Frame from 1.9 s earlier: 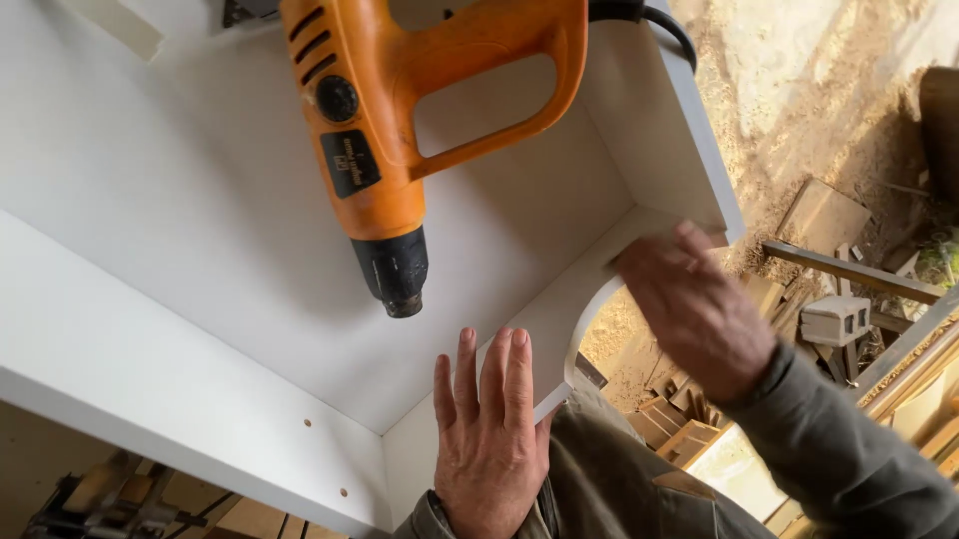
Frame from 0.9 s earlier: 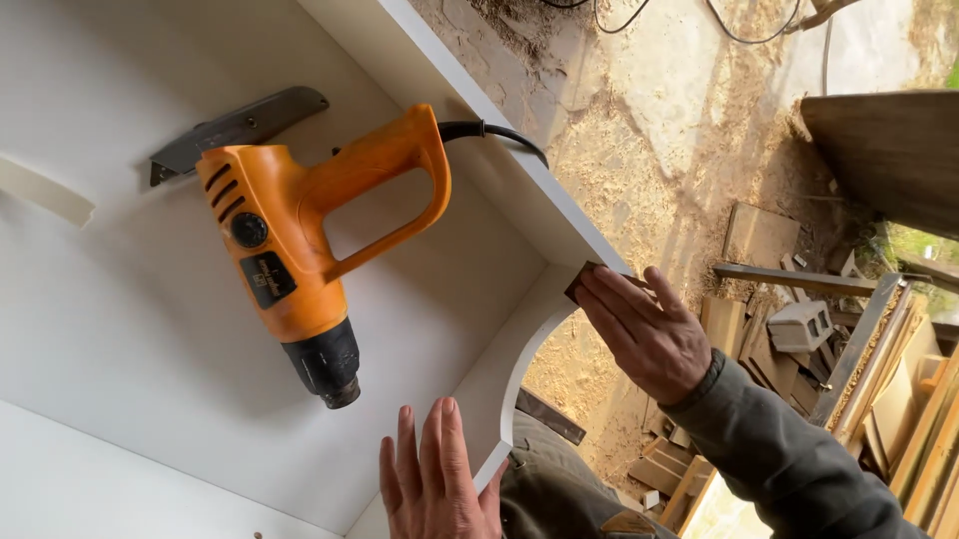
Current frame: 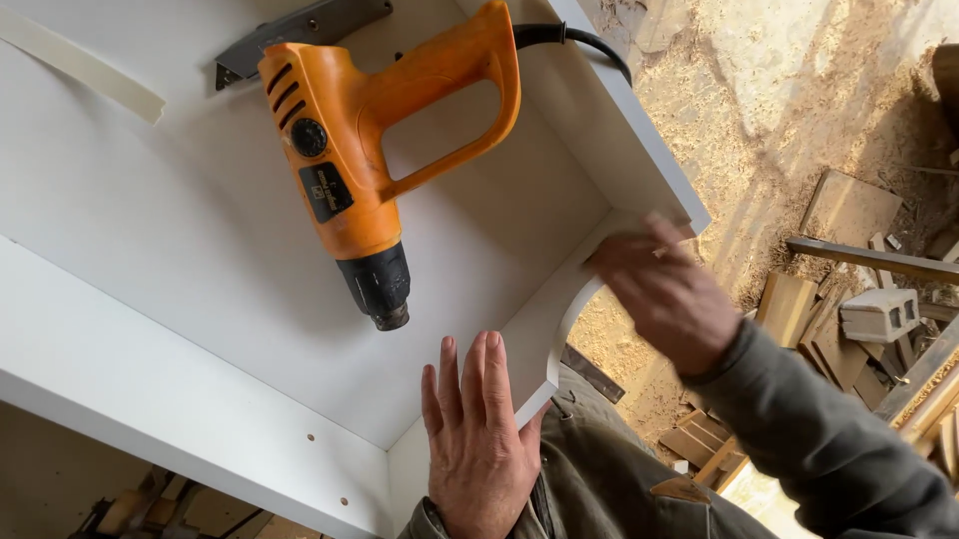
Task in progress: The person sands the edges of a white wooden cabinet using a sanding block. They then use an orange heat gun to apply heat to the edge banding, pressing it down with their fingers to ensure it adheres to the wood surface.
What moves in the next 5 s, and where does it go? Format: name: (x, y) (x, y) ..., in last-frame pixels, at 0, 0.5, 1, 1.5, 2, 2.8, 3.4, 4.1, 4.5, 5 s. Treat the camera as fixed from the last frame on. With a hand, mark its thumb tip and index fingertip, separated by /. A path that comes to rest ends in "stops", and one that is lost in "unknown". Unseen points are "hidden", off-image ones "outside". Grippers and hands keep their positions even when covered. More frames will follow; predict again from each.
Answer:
folded piece of sandpaper: (595, 264) (743, 411) (736, 397) (714, 384) (691, 382) (702, 376) (697, 359) (652, 340) (631, 342) (626, 338)
left hand: (545, 404)/(488, 338) (578, 429)/(514, 365) (576, 351)/(564, 320) (676, 235)/(637, 230) (703, 258)/(656, 248) (589, 375)/(548, 383) (635, 285)/(584, 279) (736, 240)/(723, 230) (614, 295)/(592, 297) (597, 307)/(581, 297)
right hand: (616, 273)/(588, 262) (727, 420)/(709, 422) (754, 404)/(734, 380) (736, 396)/(716, 374) (709, 394)/(691, 375) (721, 388)/(702, 371) (717, 372)/(698, 353) (670, 341)/(648, 330) (647, 342)/(625, 332) (644, 341)/(622, 329)

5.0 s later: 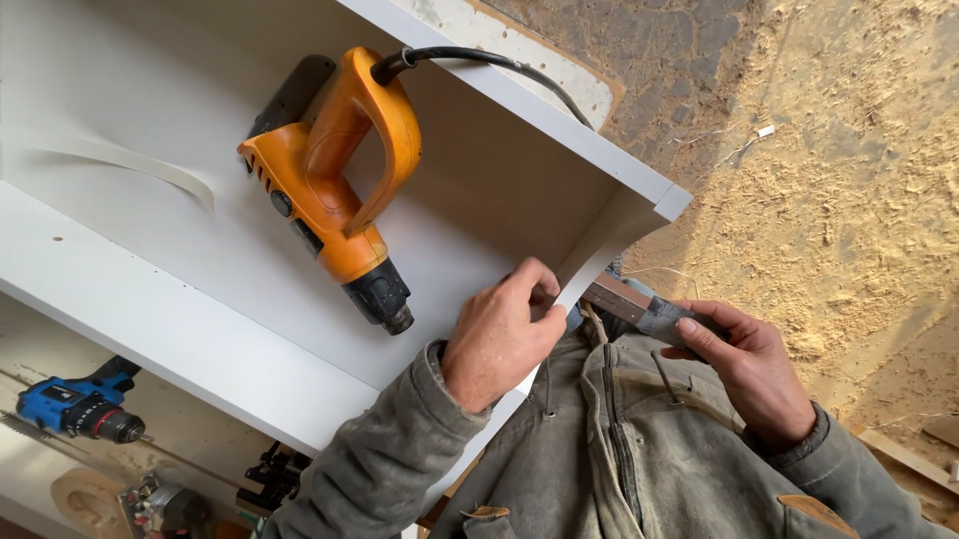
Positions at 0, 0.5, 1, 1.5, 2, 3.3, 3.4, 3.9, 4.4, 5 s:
folded piece of sandpaper: (670, 322) (671, 317) (679, 315) (682, 314) (689, 313) (692, 313) (695, 315) (694, 314) (719, 311) (667, 332)
left hand: (560, 303)/(548, 291) (581, 277)/(566, 279) (578, 287)/(565, 290) (560, 209)/(558, 223) (576, 300)/(568, 290) (602, 266)/(590, 265) (580, 303)/(567, 304) (672, 254)/(593, 244) (520, 394)/(486, 433) (546, 416)/(492, 370)
right hand: (688, 326)/(670, 310) (699, 319)/(679, 304) (712, 317)/(690, 301) (719, 318)/(697, 299) (726, 315)/(703, 297) (733, 316)/(712, 294) (735, 318)/(715, 298) (734, 321)/(712, 301) (759, 319)/(737, 300) (696, 339)/(676, 319)

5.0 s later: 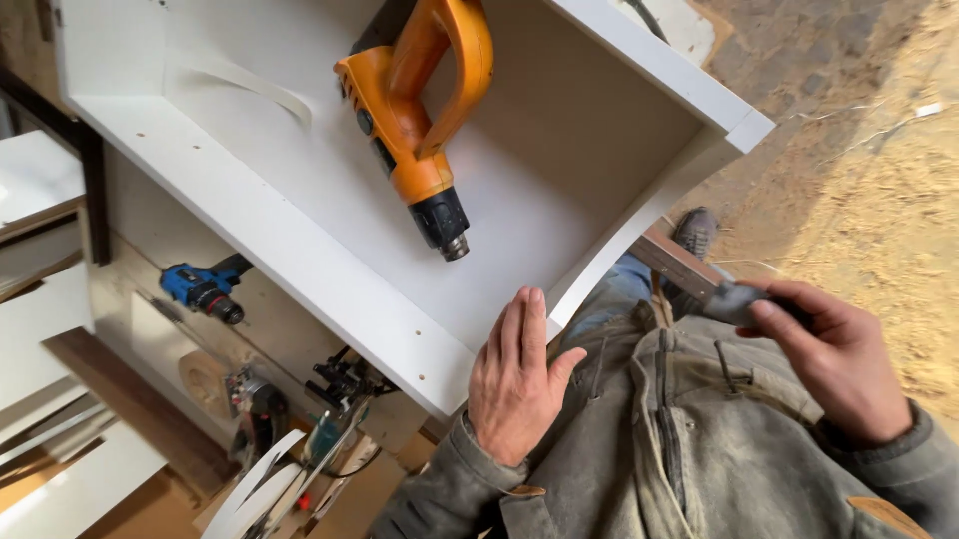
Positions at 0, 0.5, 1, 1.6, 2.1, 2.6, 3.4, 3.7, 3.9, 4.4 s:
folded piece of sandpaper: (737, 302) (661, 354) (570, 416) (596, 400) (623, 383) (499, 158) stops
left hand: (582, 350)/(532, 290) (557, 354)/(535, 327) (515, 406)/(481, 324) (526, 400)/(494, 322) (589, 342)/(573, 286) (553, 358)/(522, 309) (547, 398)/(511, 301) (645, 413)/(562, 308) (653, 323)/(570, 270) (696, 207)/(628, 235)
right hand: (766, 305)/(748, 284) (726, 220)/(689, 180) (574, 399)/(535, 366) (688, 252)/(643, 206) (619, 383)/(591, 372) (520, 327)/(519, 222) (572, 431)/(527, 381) (694, 490)/(649, 428) (831, 476)/(787, 416) (917, 423)/(914, 378)

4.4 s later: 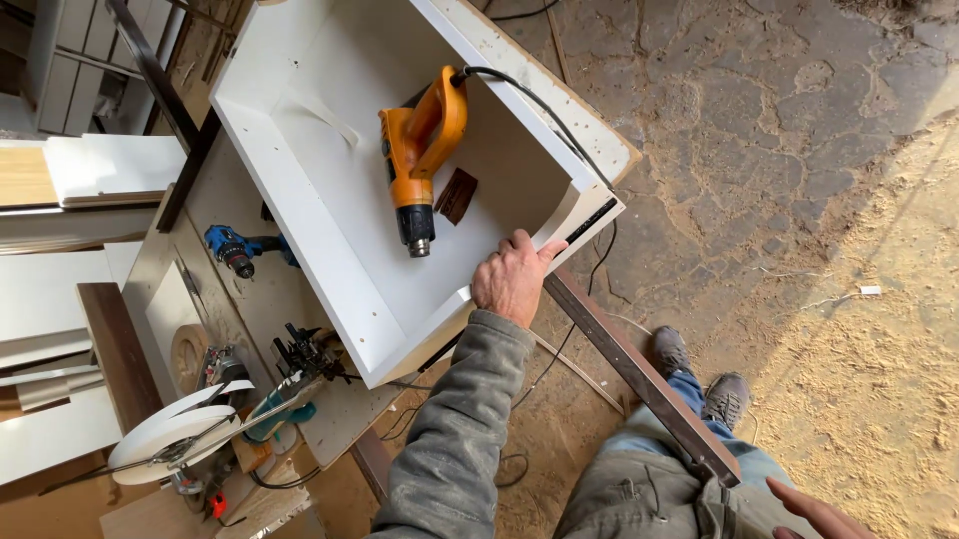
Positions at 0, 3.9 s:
left hand: (564, 245)/(519, 255) (650, 154)/(589, 190)

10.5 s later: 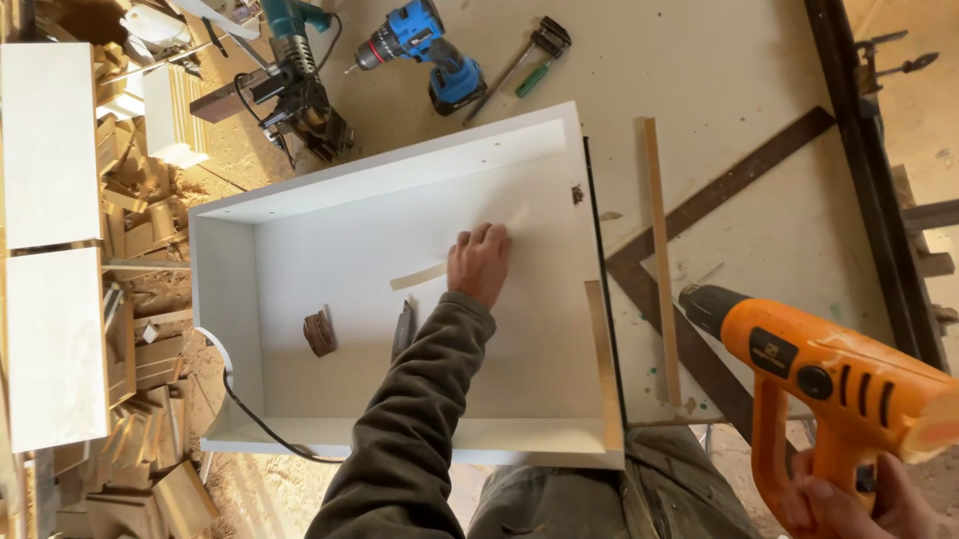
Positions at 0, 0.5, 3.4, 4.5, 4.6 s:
orange heat gun: (817, 371) (859, 376) hidden (673, 434) (673, 437)
white edge banding strip: (447, 271) (536, 428) (597, 382) (603, 394) (605, 394)
left hand: (505, 246)/(502, 234) (544, 333)/(558, 330) (590, 323)/(588, 320) (598, 369)/(597, 378) (599, 372)/(598, 380)
right hand: (856, 481)/(856, 454) (833, 491)/(854, 444) unknown

